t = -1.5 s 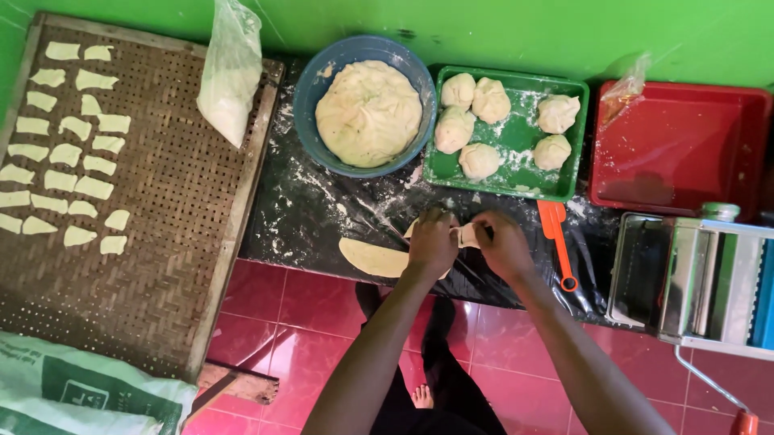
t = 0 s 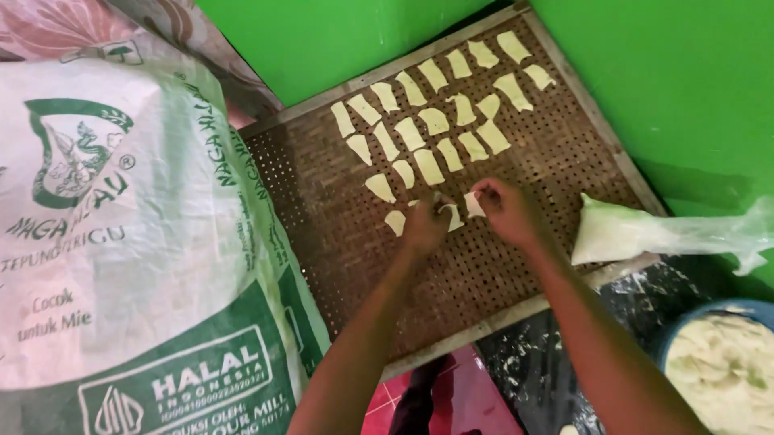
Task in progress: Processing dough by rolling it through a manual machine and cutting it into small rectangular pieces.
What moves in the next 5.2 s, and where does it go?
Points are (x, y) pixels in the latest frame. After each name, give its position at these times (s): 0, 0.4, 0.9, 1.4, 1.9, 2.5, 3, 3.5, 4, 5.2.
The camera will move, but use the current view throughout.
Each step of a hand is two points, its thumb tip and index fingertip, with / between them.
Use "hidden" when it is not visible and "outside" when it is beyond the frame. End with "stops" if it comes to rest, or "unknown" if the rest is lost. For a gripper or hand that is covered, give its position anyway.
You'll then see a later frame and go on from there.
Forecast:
small cut dough piece: (452, 216) (450, 210) (449, 206) (466, 191) stops
small cut dough piece: (475, 204) (468, 204) (488, 167) stops
small cut dough piece: hidden hidden hidden hidden outside outside outside (614, 333) (510, 209) (496, 183)
small cut dough piece: hidden hidden hidden hidden outside outside outside (666, 408) (548, 210) (511, 177)
left hand: (446, 209)/(449, 203) (448, 203)/(448, 198) (449, 213)/(440, 192) (536, 246)/(524, 225) outside outside outside (603, 328)/(598, 317) (501, 204)/(498, 199) (486, 183)/(484, 169)
right hand: (476, 196)/(475, 192) (467, 192)/(465, 190) (491, 193)/(487, 178) (646, 348)/(646, 329) outside outside outside (672, 408)/(670, 395) (554, 207)/(551, 199) (522, 170)/(518, 156)

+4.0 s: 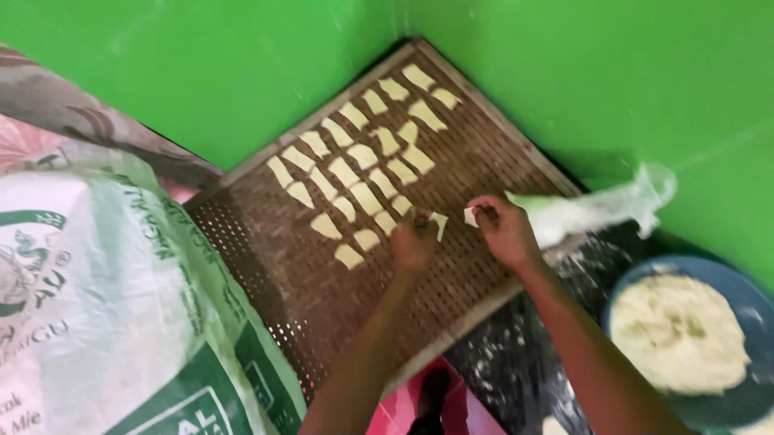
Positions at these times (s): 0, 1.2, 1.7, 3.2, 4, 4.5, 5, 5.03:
long flat dough strip: (554, 427) hidden hidden outside (591, 428) outside outside outside
small cut dough piece: (439, 224) (425, 203) (427, 201) (440, 173) stops
small cut dough piece: (472, 216) (437, 193) (467, 169) stops
left hand: (432, 220)/(429, 217) (417, 204)/(413, 192) (420, 194)/(420, 190) outside (559, 381)/(554, 368) (619, 420)/(613, 406) (620, 398)/(616, 388) (621, 398)/(617, 388)
right hand: (476, 212)/(473, 206) (443, 186)/(437, 174) (489, 213)/(484, 199) outside outside outside outside outside

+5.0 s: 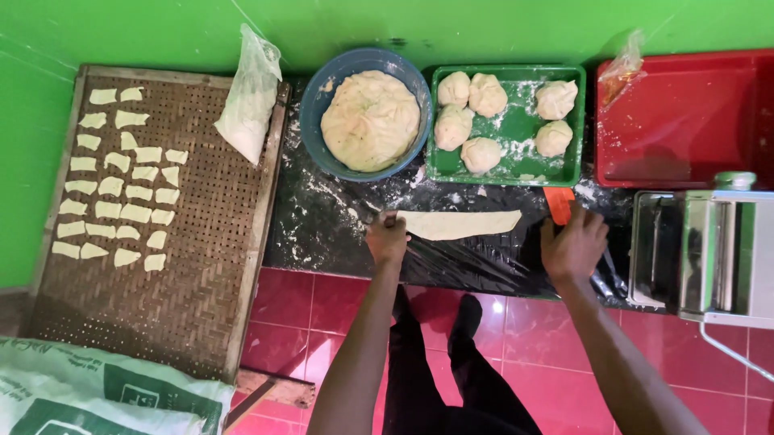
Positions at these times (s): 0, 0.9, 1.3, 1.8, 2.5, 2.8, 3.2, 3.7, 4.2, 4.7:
orange plastic spatula: (561, 208) (570, 223) (455, 225) (412, 217) (408, 209) (409, 206) (407, 207) (406, 210) (405, 221) (409, 236)
left hand: (401, 216)/(398, 212) (408, 247)/(402, 214) (403, 250)/(399, 214) (402, 249)/(396, 211) (404, 248)/(397, 211) (405, 247)/(398, 211) (404, 245)/(400, 210) (404, 246)/(402, 210) (401, 249)/(400, 210) (402, 240)/(402, 209)
right hand: (550, 221)/(568, 206) (561, 236)/(576, 234) (458, 242)/(469, 236) (410, 243)/(424, 205) (404, 247)/(425, 203) (401, 246)/(424, 200) (403, 243)/(421, 204) (403, 241)/(420, 207) (406, 254)/(418, 218) (416, 266)/(423, 234)

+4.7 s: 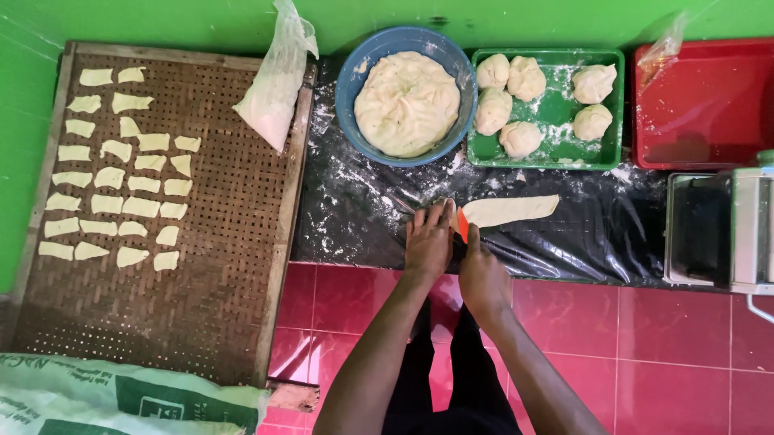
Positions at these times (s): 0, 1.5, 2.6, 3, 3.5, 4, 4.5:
orange plastic spatula: (463, 228) (488, 221) (477, 202) (480, 220) (482, 232) (488, 252) (517, 231)
left hand: (450, 232)/(449, 200) (459, 204)/(459, 202) (463, 231)/(467, 201) (463, 231)/(464, 198) (462, 224)/(460, 195) (470, 220)/(472, 193) (474, 211)/(470, 208)
right hand: (474, 259)/(477, 225) (495, 244)/(497, 208) (490, 234)/(493, 195) (495, 252)/(494, 214) (497, 266)/(496, 228) (500, 282)/(504, 242) (525, 256)/(529, 220)

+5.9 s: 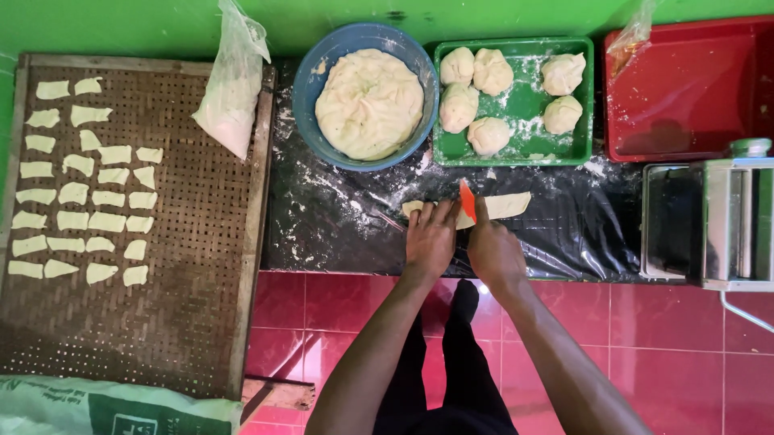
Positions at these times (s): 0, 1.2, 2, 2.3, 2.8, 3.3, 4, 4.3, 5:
orange plastic spatula: (469, 204) (479, 245) (482, 197) (476, 191) (486, 217) (502, 232) (492, 190) (493, 207) (502, 240)
left hand: (452, 224)/(456, 200) (455, 223)/(456, 195) (472, 220)/(471, 190) (472, 221)/(469, 194) (472, 221)/(467, 193) (472, 222)/(468, 195) (486, 223)/(485, 192) (476, 228)/(484, 197) (475, 215)/(480, 192)
right hand: (480, 236)/(482, 193) (497, 277)/(495, 235) (483, 224)/(496, 188) (476, 223)/(487, 195) (494, 248)/(498, 217) (507, 258)/(513, 233) (500, 223)/(510, 201) (500, 234)/(509, 221) (513, 264)/(522, 250)

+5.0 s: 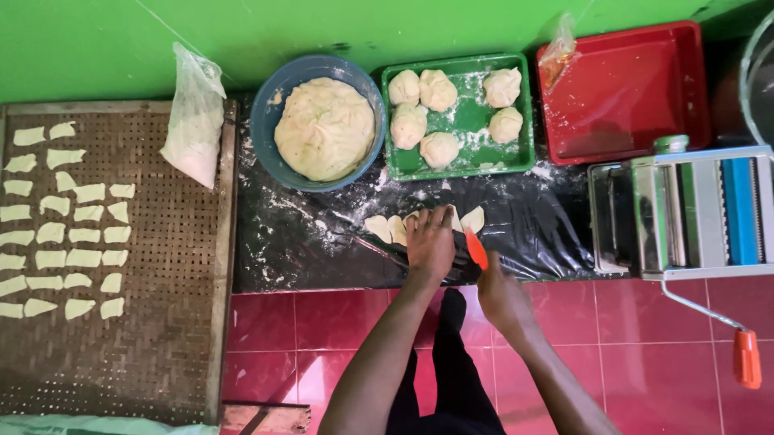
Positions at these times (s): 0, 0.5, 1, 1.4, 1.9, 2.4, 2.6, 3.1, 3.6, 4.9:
orange plastic spatula: (478, 251) (515, 204) (498, 216) (492, 238) stops
small cut dough piece: (377, 227) (377, 227) (377, 227) (377, 227) (321, 258) (232, 296) (188, 305) (66, 339) (69, 365) (107, 330)
small cut dough piece: (473, 219) (473, 219) (473, 219) (453, 224) (433, 229) (374, 248) (304, 256) (138, 290) (110, 334) (111, 302)
left hand: (446, 228)/(449, 206) (465, 228)/(462, 217) (468, 217)/(470, 210) (428, 214)/(430, 207) (347, 244)/(343, 230) (274, 271)/(273, 264) (238, 274)/(240, 269) (126, 309)/(130, 307) (110, 348)/(112, 348) (124, 325)/(113, 324)
right hand: (486, 273)/(493, 260) (519, 226)/(529, 211) (499, 235)/(512, 207) (465, 228)/(458, 208) (438, 229)/(438, 216) (381, 241)/(382, 236) (311, 248)/(311, 241) (142, 284)/(142, 278) (107, 330)/(107, 329) (208, 273)/(202, 266)

